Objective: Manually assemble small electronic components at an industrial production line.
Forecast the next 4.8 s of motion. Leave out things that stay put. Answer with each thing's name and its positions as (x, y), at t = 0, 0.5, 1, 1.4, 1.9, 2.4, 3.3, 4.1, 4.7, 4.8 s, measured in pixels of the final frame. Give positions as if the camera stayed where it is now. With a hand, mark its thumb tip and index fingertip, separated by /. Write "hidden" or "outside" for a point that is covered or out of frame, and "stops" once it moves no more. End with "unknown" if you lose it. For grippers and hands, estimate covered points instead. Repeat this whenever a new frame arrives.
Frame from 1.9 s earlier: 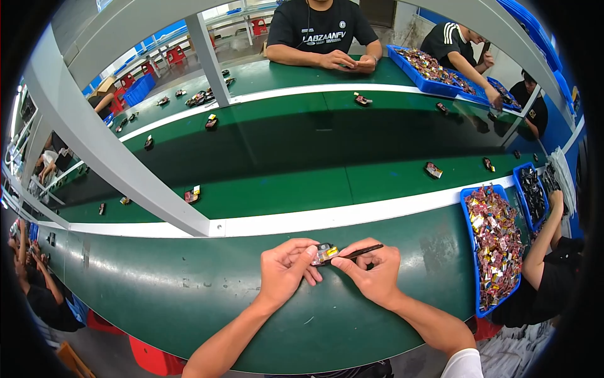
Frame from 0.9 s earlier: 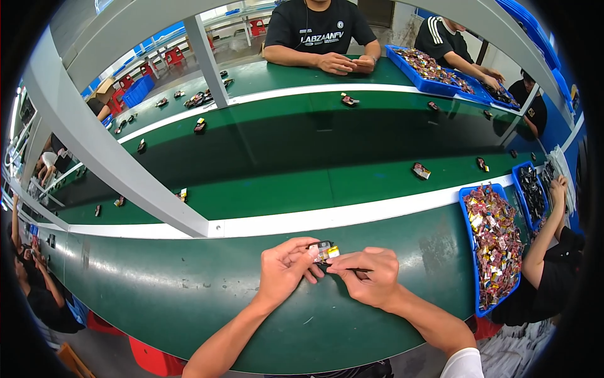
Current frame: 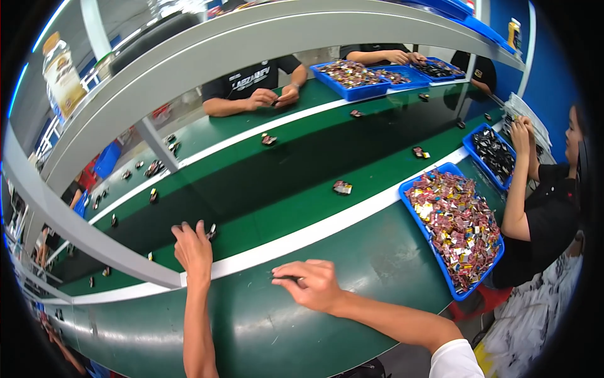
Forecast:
black tweezers: (288, 278) (285, 283) (285, 281) (294, 267) (300, 268) (301, 267) (302, 269) (300, 277) stops
small black electronic module with battery: (211, 232) (195, 243) stops
small black electronic module with battery: (343, 188) (343, 188) (324, 189) (252, 257) (257, 279) (263, 279) (272, 281) (275, 281) stops
left hand: (200, 223)/(192, 224) (326, 180)/(321, 182) (315, 187)/(310, 191) (250, 251)/(253, 251) (264, 275)/(264, 270) (268, 277)/(267, 271) (266, 278)/(273, 271) stops
right hand: (276, 278)/(279, 276) (279, 282)/(278, 278) (277, 282)/(278, 278) (282, 277)/(288, 273) (287, 276)/(292, 268) (288, 276)/(293, 268) (288, 277)/(291, 273) (286, 283)/(289, 280) stops

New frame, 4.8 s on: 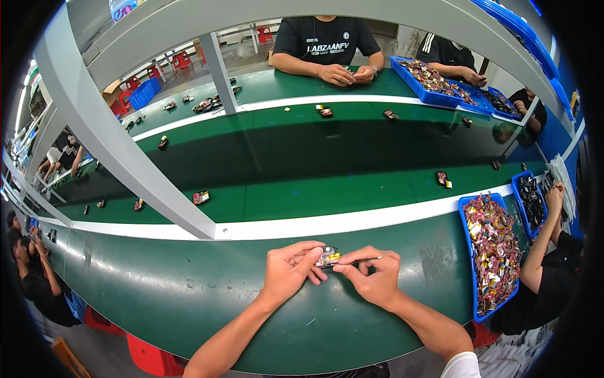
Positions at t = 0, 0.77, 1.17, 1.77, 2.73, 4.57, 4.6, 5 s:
black tweezers: (355, 261) (350, 265) (342, 262) (349, 269) (352, 244) (369, 241) (369, 241) (367, 246)
small black electronic module with battery: (327, 256) (297, 217) (269, 210) (232, 201) stops
small black electronic module with battery: (443, 179) (443, 179) (443, 179) (432, 184) (330, 231) (340, 244) stops
left hand: (319, 251)/(325, 245) (294, 216)/(293, 212) (283, 178)/(275, 174) (421, 180)/(420, 176) (316, 222)/(318, 222) (331, 240)/(337, 235) stops
right hand: (338, 265)/(343, 262) (339, 260)/(345, 262) (332, 261)/(338, 258) (338, 262)/(343, 257) (339, 253)/(345, 249) (354, 247)/(362, 242) (354, 247)/(361, 242) (351, 249)/(357, 245)

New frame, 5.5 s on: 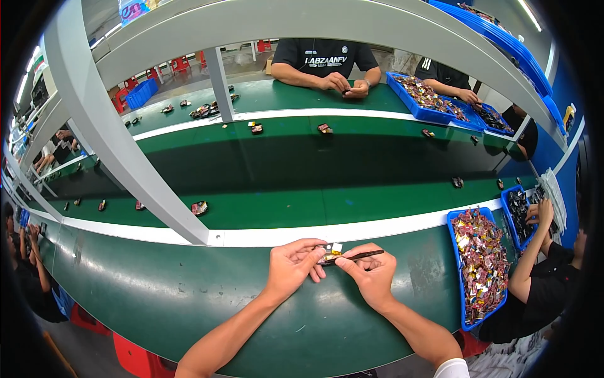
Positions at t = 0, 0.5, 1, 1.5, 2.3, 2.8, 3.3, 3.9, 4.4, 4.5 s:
small black electronic module with battery: (329, 253) (329, 253) (328, 255) (329, 252) (300, 199) (282, 204) stops
left hand: (321, 250)/(327, 244) (321, 249)/(326, 244) (321, 249)/(327, 245) (324, 250)/(327, 243) (301, 198)/(294, 193) (328, 265)/(329, 253) (323, 263)/(322, 260) stops

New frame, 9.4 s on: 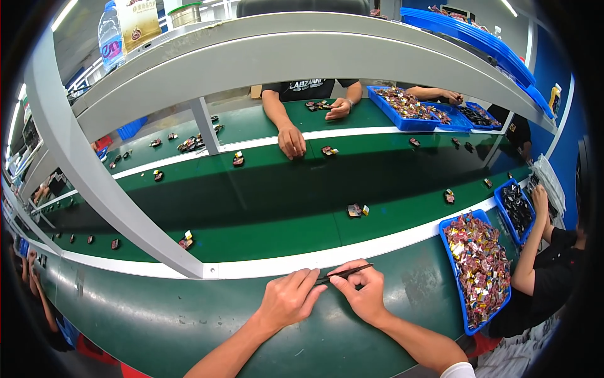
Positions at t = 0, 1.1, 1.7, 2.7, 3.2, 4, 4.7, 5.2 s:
small black electronic module with battery: (356, 211) (356, 211) (356, 211) (302, 274) (306, 280) (314, 280) (318, 278) (319, 278)
left hand: (318, 286)/(317, 277) (285, 266)/(289, 260) (321, 206)/(319, 203) (295, 263)/(298, 265) (311, 271)/(313, 270) (316, 275)/(319, 271) (314, 276)/(319, 270) (312, 277)/(317, 270)

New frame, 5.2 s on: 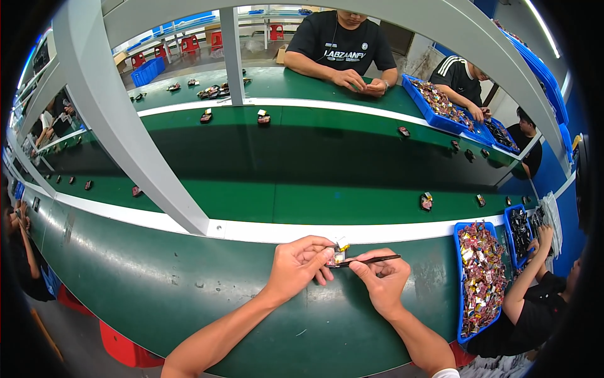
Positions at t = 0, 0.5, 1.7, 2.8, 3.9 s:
black tweezers: (368, 260) (366, 257) (354, 276) (349, 262) (370, 250)
small black electronic module with battery: (338, 254) (337, 253) (333, 256) (245, 180) (245, 180)
small black electronic module with battery: (427, 201) (427, 201) (427, 201) (373, 200) (320, 246)
left hand: (328, 251)/(334, 246) (329, 253)/(334, 245) (332, 258)/(334, 249) (381, 204)/(370, 208) (316, 241)/(317, 238)
right hand: (353, 262)/(359, 259) (354, 260)/(358, 255) (347, 273)/(346, 273) (340, 261)/(346, 258) (355, 253)/(361, 249)

